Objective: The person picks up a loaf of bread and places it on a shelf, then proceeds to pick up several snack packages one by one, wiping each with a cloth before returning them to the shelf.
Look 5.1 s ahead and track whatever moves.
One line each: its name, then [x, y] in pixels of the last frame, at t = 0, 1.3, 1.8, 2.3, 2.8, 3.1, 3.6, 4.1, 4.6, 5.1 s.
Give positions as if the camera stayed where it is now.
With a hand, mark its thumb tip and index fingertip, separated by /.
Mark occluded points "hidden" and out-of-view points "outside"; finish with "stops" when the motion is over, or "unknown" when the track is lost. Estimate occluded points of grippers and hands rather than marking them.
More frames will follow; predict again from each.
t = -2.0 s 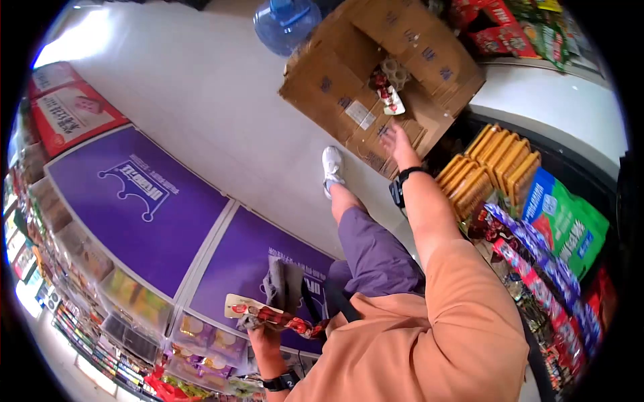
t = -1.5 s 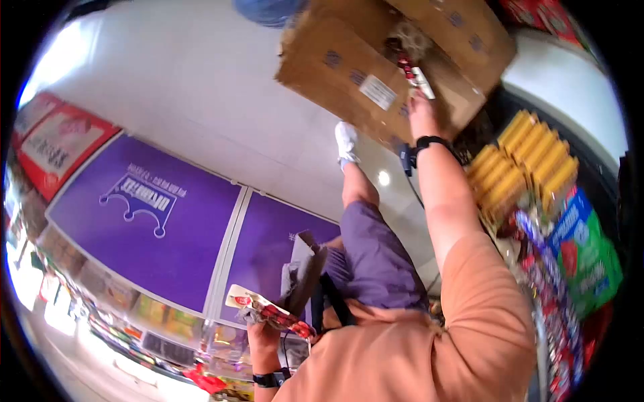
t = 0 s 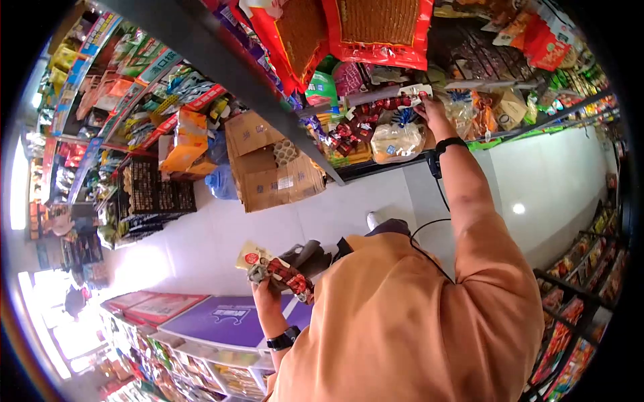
gray cleaning cloth: [297, 261] [362, 207] [462, 142] [470, 159] [462, 162] [431, 174] [476, 181] [516, 171] [491, 161] [453, 165]
dark red snack packet with cream top: [276, 271] [381, 186] [490, 140] [494, 158] [480, 179] [465, 167] [487, 208] [527, 183] [508, 167] [469, 154]
left hand: [267, 271]/[261, 257] [366, 191]/[353, 159] [464, 140]/[457, 111] [469, 156]/[457, 133] [457, 171]/[467, 135] [419, 173]/[434, 144] [470, 184]/[477, 163] [501, 168]/[519, 159] [482, 159]/[482, 145] [438, 177]/[449, 163]
right hand: [420, 92]/[420, 93] [402, 238]/[407, 206] [500, 190]/[498, 163] [497, 175]/[496, 157] [477, 179]/[474, 166] [477, 186]/[478, 169] [484, 219]/[485, 202] [525, 191]/[527, 177] [511, 171]/[507, 157] [477, 170]/[467, 161]

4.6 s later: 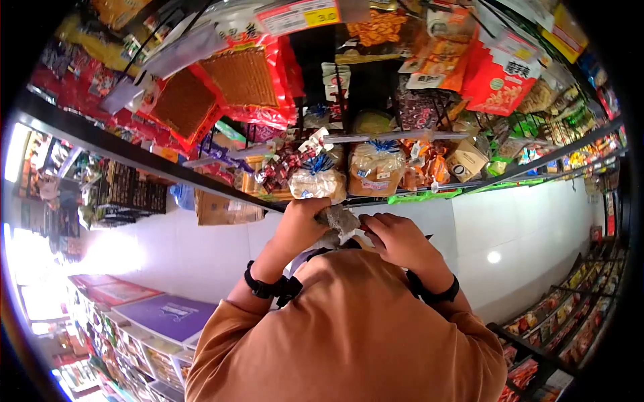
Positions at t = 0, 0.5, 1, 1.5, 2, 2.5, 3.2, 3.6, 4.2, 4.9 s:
gray cleaning cloth: [338, 223] [286, 222] [253, 233] [275, 241] [283, 212] [327, 223] [319, 233] [274, 249] [245, 247] [297, 234]
dark red snack packet with cream top: [363, 231] [309, 213] [272, 225] [306, 213] [311, 221] [359, 226] [346, 232] [305, 251] [283, 256] [306, 255]
left hand: [327, 220]/[328, 206] [270, 231]/[281, 220] [246, 229]/[252, 217] [276, 234]/[280, 226] [286, 209]/[292, 194] [331, 216]/[326, 203] [303, 233]/[327, 223] [273, 248]/[282, 240] [246, 245]/[248, 239] [278, 250]/[297, 247]
right hand: [369, 236]/[367, 220] [320, 230]/[308, 220] [289, 225]/[286, 205] [297, 225]/[302, 219] [312, 231]/[317, 225] [359, 233]/[363, 227] [366, 240]/[370, 231] [313, 254]/[313, 244] [286, 259]/[287, 248] [313, 263]/[316, 254]

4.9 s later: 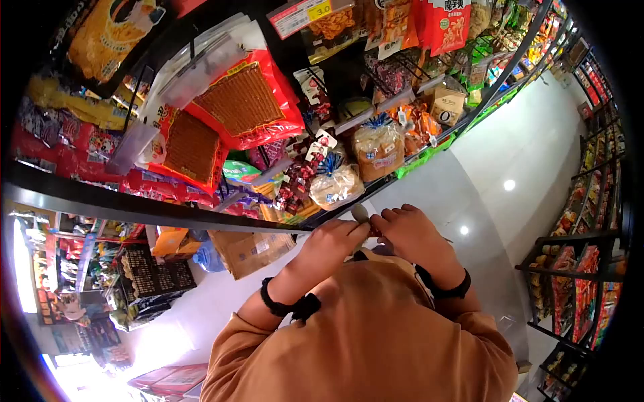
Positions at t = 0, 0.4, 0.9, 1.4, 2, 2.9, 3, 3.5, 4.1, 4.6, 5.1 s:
gray cleaning cloth: [359, 214] [367, 198] [427, 184] [392, 176] [313, 232] [258, 323] [258, 324] [277, 281] [271, 308] [274, 286] [296, 291]
dark red snack packet with cream top: [375, 230] [420, 160] [425, 145] [396, 152] [358, 211] [306, 171] [307, 171] [306, 166] stops
left hand: [349, 239]/[365, 225] [363, 191]/[371, 176] [420, 177]/[412, 151] [389, 162]/[367, 141] [305, 242]/[291, 228] [252, 335]/[242, 331] [254, 333]/[244, 329] [267, 297]/[257, 289] [262, 318]/[257, 318] [250, 306]/[247, 303] [280, 308]/[276, 308]
right hand: [384, 236]/[382, 225] [422, 219]/[423, 203] [446, 167]/[440, 149] [417, 174]/[410, 162] [378, 212]/[368, 200] [303, 140]/[303, 135] [300, 141]/[301, 133] [302, 166]/[302, 158] [288, 212]/[286, 206] [320, 120]/[325, 113] [312, 102]/[320, 91]

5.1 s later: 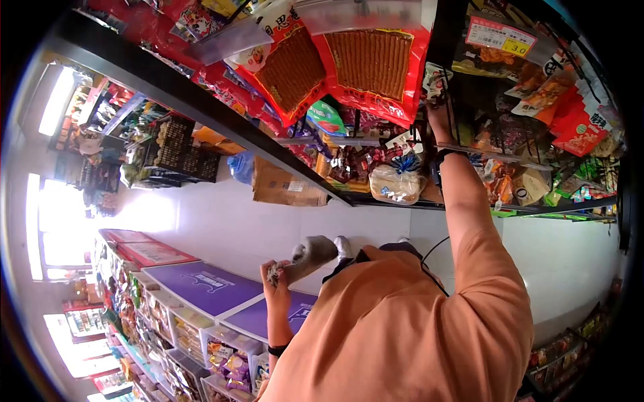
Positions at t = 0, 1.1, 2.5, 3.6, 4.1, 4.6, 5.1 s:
gray cleaning cloth: [305, 259] [369, 225] [506, 240] [467, 247] [439, 294] [437, 249] [538, 303]
dark red snack packet with cream top: [435, 88] [450, 201] [462, 206] [444, 257] [384, 261] [398, 264] [512, 284]
left hand: [281, 266]/[278, 262] [333, 213]/[336, 206] [469, 208]/[469, 182] [432, 260]/[446, 248] [383, 259]/[392, 267] [406, 260]/[416, 258] [504, 291]/[517, 271]
right hand: [426, 99]/[439, 94] [456, 205]/[457, 200] [521, 235]/[519, 227] [458, 250]/[493, 238] [527, 306]/[511, 256] [436, 259]/[464, 240] [578, 291]/[570, 274]

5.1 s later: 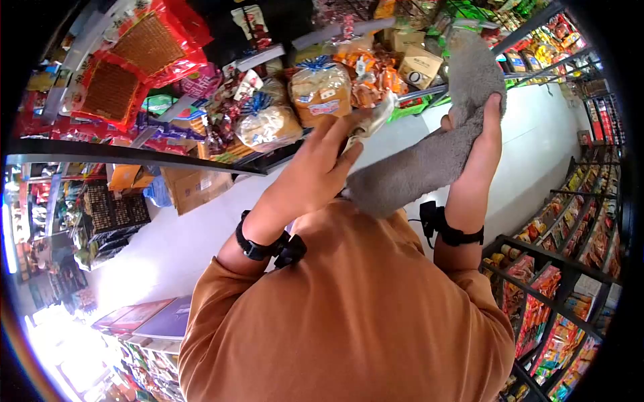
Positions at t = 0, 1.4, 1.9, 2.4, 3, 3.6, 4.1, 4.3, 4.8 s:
gray cleaning cloth: [443, 141] [376, 104] [317, 125] [299, 127] [297, 146] [430, 171] [441, 162] [434, 154] [380, 105]
dark red snack packet with cream top: [364, 131] [349, 106] [294, 71] [289, 87] [277, 75] [410, 60] [384, 48] [299, 33] [315, 34]
left hand: [358, 144]/[359, 112] [338, 143]/[325, 129] [282, 119]/[262, 79] [256, 129]/[266, 92] [271, 100]/[269, 59] [418, 45]/[411, 33] [376, 7]/[370, 4] outside [318, 63]/[297, 16]
right hand: [493, 92]/[470, 87] [386, 91]/[375, 75] [300, 109]/[302, 97] [298, 86]/[311, 75] [283, 131]/[287, 105] [412, 169]/[414, 148] [433, 170]/[437, 157] [431, 152]/[435, 135] [390, 89]/[407, 57]

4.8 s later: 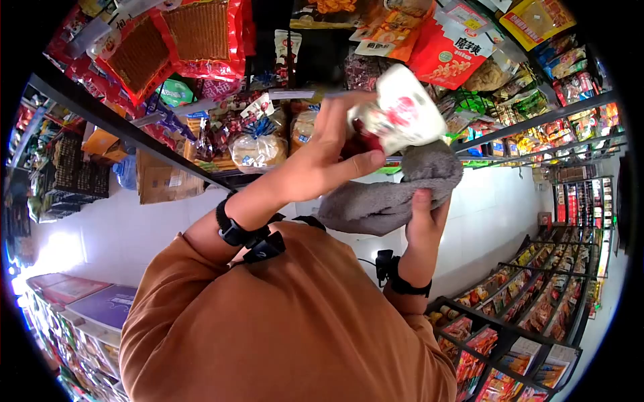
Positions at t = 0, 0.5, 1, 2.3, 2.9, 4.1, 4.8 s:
gray cleaning cloth: [397, 191] [346, 204] [337, 184] [392, 213] [341, 197] [336, 229] [350, 239]
dark red snack packet with cream top: [382, 126] [360, 171] [342, 143] [363, 125] [278, 130] [251, 118] hidden
left hand: [376, 151]/[373, 101] [346, 162]/[349, 153] [342, 147]/[343, 130] [345, 78]/[351, 73] [275, 110]/[278, 104] [244, 115]/[245, 104] [284, 66]/[281, 61]
right hand: [413, 186]/[427, 158] [366, 180]/[393, 159] [338, 183]/[376, 147] [387, 195]/[393, 187] [340, 198]/[342, 182] [340, 230]/[348, 220] [357, 248]/[365, 240]

